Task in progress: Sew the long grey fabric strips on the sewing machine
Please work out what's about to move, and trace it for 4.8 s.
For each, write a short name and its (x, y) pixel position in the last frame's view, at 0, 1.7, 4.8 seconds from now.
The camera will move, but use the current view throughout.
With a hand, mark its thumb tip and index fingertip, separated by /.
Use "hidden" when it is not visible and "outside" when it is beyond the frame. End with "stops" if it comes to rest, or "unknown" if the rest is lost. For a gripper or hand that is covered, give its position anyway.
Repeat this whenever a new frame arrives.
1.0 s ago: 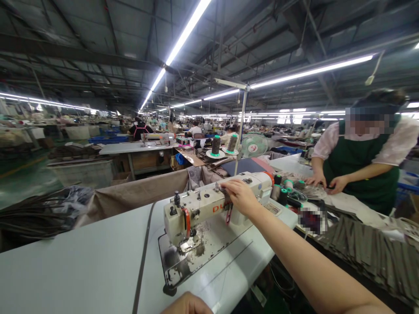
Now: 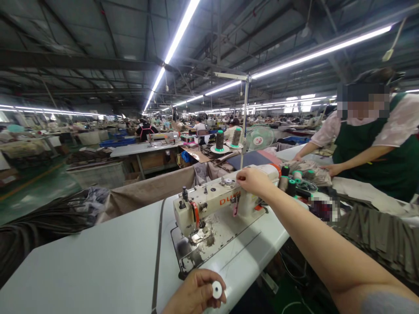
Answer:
round metal bobbin: (217, 290) (204, 264) hidden
left hand: (214, 284)/(223, 286) (198, 265)/(203, 255) unknown
right hand: (240, 180)/(238, 183) (229, 178)/(230, 176) (233, 177)/(232, 178)

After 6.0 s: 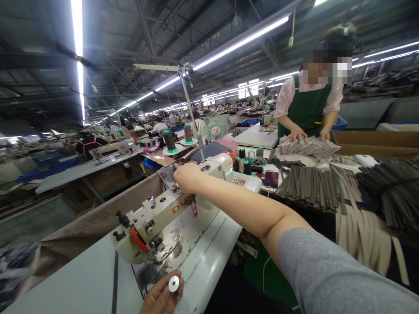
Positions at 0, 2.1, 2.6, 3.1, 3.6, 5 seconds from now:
round metal bobbin: (174, 283) hidden outside outside outside (151, 273)
pink thread snips: (194, 207) (194, 207) (193, 207) (201, 208) (186, 189) (188, 293)
right hand: (178, 181)/(179, 181) (191, 190)/(190, 191) (196, 204)/(196, 208) (202, 203)/(202, 211) (188, 189)/(193, 190) (189, 292)/(201, 296)

